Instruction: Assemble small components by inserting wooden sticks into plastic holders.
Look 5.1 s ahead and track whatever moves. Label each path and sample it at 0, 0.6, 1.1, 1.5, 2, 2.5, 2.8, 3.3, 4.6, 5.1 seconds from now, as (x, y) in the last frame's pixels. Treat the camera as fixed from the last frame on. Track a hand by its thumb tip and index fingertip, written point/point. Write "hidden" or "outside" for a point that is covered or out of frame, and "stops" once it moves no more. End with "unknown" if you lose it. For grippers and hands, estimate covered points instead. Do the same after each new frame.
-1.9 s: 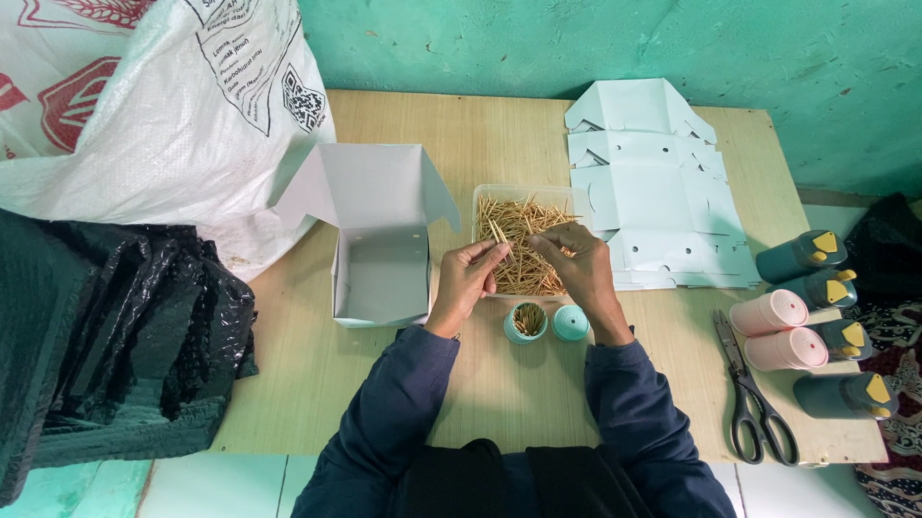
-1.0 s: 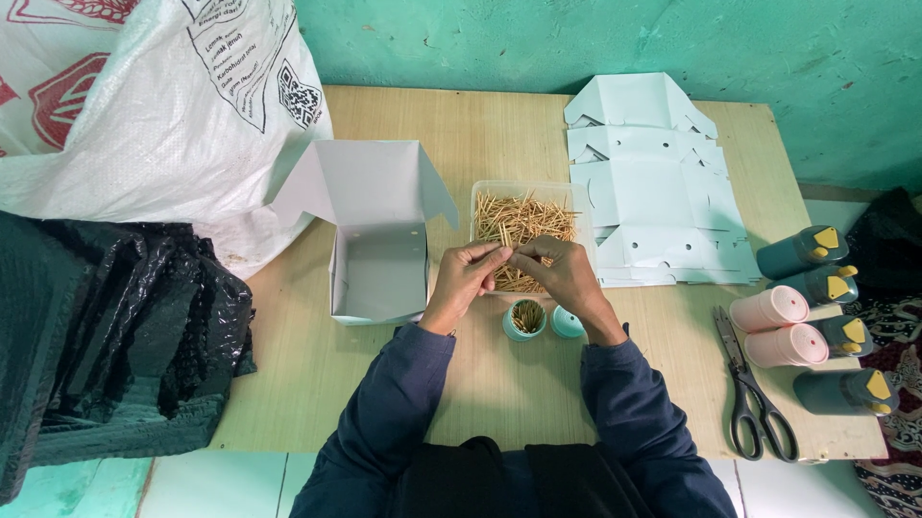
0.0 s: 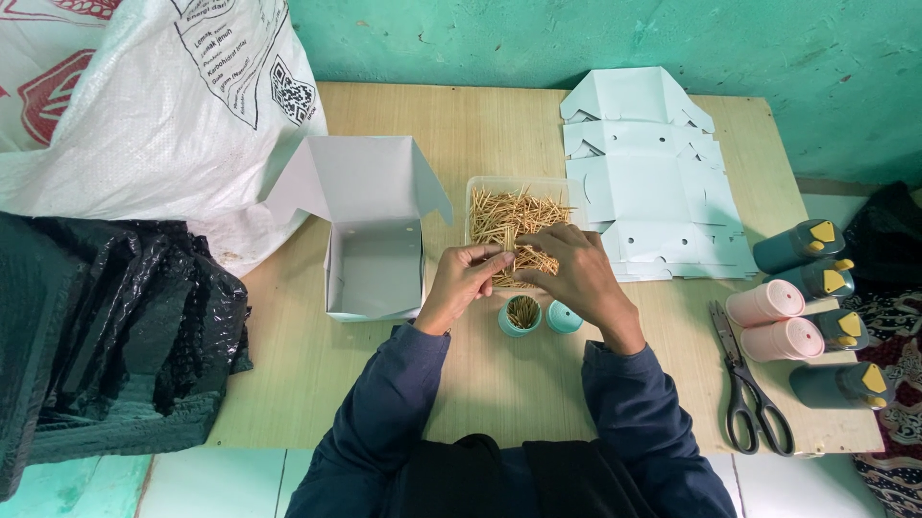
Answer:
small bunch of wooden toothpicks: (509, 245) (523, 271) (532, 305) (532, 307) hidden hidden hidden hidden hidden hidden
small bunch of wooden toothpicks: hidden hidden hidden hidden hidden hidden (527, 235) (513, 229) (504, 227) (515, 229)
left hand: (512, 254)/(512, 251) (535, 279)/(536, 267) (535, 322)/(528, 302) (528, 321)/(531, 300) (522, 265)/(522, 265) (532, 250)/(521, 255) (529, 242)/(532, 238) (518, 237)/(517, 232) (501, 224)/(509, 226) (517, 235)/(516, 233)
right hand: (510, 278)/(518, 246) (533, 263)/(536, 258) (542, 300)/(545, 297) (537, 312)/(538, 307) (557, 252)/(559, 252) (563, 244)/(564, 246) (555, 245)/(558, 248) (555, 256)/(557, 257) (552, 220)/(554, 222) (579, 233)/(581, 236)

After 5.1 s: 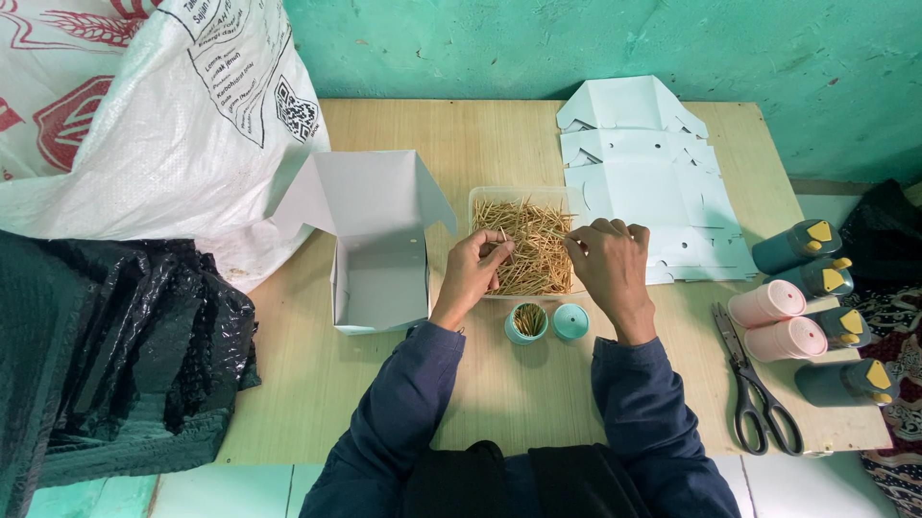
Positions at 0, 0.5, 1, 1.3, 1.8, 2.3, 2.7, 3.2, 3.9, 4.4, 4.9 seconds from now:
right hand: (568, 242)/(571, 244) (520, 253)/(517, 246) (534, 233)/(532, 231) (532, 223)/(541, 227) (532, 227)/(541, 232) (563, 229)/(570, 229) (551, 219)/(553, 226) (535, 244)/(533, 241) (530, 220)/(530, 217) (516, 242)/(512, 238) (507, 245)/(506, 239)

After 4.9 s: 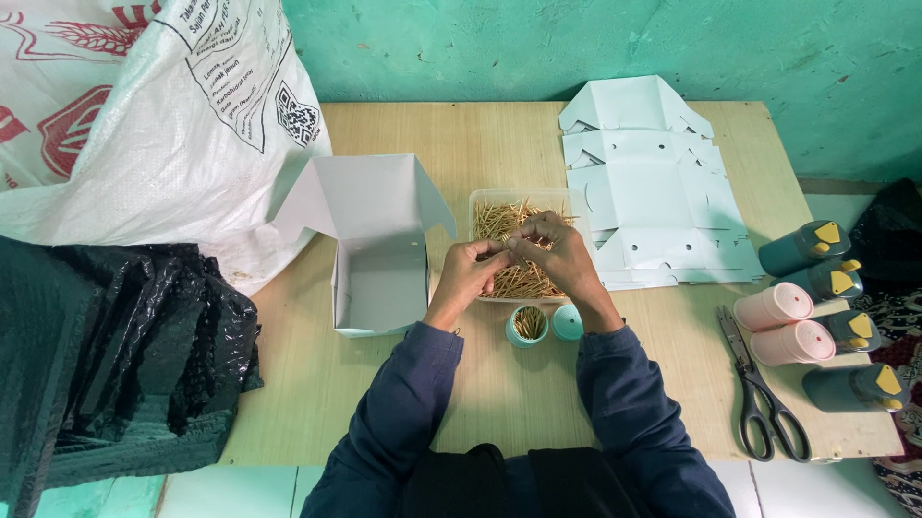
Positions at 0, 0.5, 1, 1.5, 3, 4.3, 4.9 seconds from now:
small bunch of wooden toothpicks: (510, 248) (508, 253) (520, 257) (517, 254) (532, 318) hidden hidden
left hand: (517, 252)/(514, 250) (523, 262)/(516, 261) (524, 266)/(521, 261) (525, 263)/(522, 257) (527, 322)/(532, 319) (525, 258)/(516, 263) (520, 245)/(518, 242)
right hand: (510, 243)/(509, 238) (513, 249)/(513, 241) (519, 244)/(518, 241) (514, 240)/(515, 237) (538, 317)/(542, 314) (539, 255)/(547, 259) (544, 242)/(544, 239)

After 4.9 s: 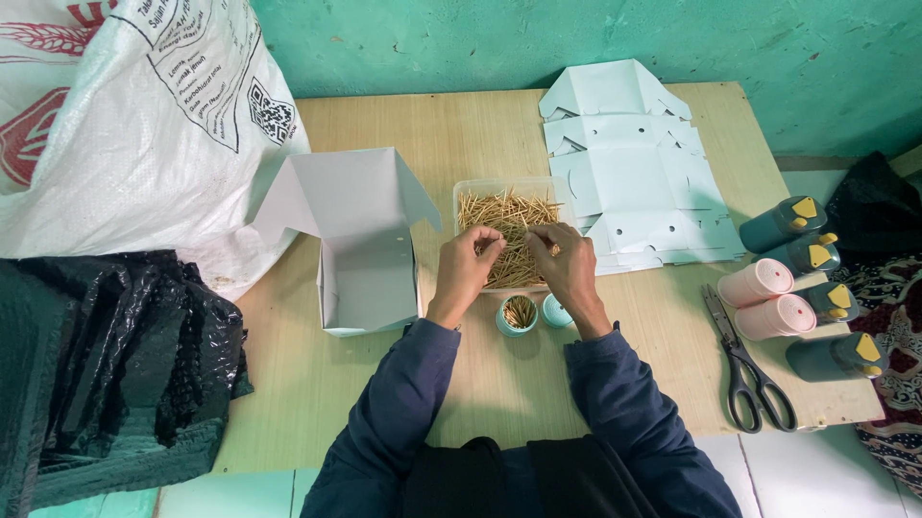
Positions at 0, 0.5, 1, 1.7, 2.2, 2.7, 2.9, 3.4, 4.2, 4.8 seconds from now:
left hand: (500, 241)/(498, 238) (502, 241)/(497, 231) (490, 229)/(491, 226) (492, 230)/(495, 225) (493, 232)/(494, 228) (487, 227)/(485, 231) (487, 228)/(486, 232) (491, 230)/(489, 234) (495, 237)/(493, 235) (494, 239)/(493, 242)
right hand: (524, 237)/(525, 234) (502, 254)/(499, 250) (518, 228)/(509, 229) (543, 228)/(549, 228) (509, 245)/(512, 240) (501, 244)/(500, 235) (501, 245)/(498, 241) (503, 232)/(502, 227) (493, 259)/(494, 229) (490, 284)/(494, 218)

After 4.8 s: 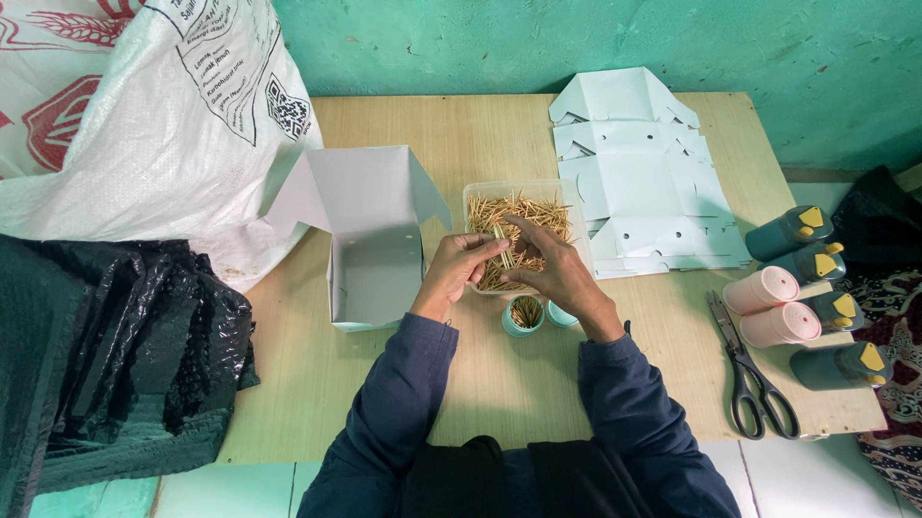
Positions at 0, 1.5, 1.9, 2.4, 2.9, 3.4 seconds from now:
small bunch of wooden toothpicks: (503, 246) (519, 307) (524, 311) (524, 313) hidden hidden
left hand: (507, 239)/(505, 242) (531, 311)/(529, 305) (516, 310)/(526, 295) (518, 302)/(529, 292) (506, 292)/(517, 284) (486, 261)/(494, 253)
right hand: (502, 283)/(508, 217) (528, 303)/(528, 301) (529, 321)/(531, 315) (528, 319)/(530, 313) (533, 310)/(533, 309) (526, 273)/(528, 262)

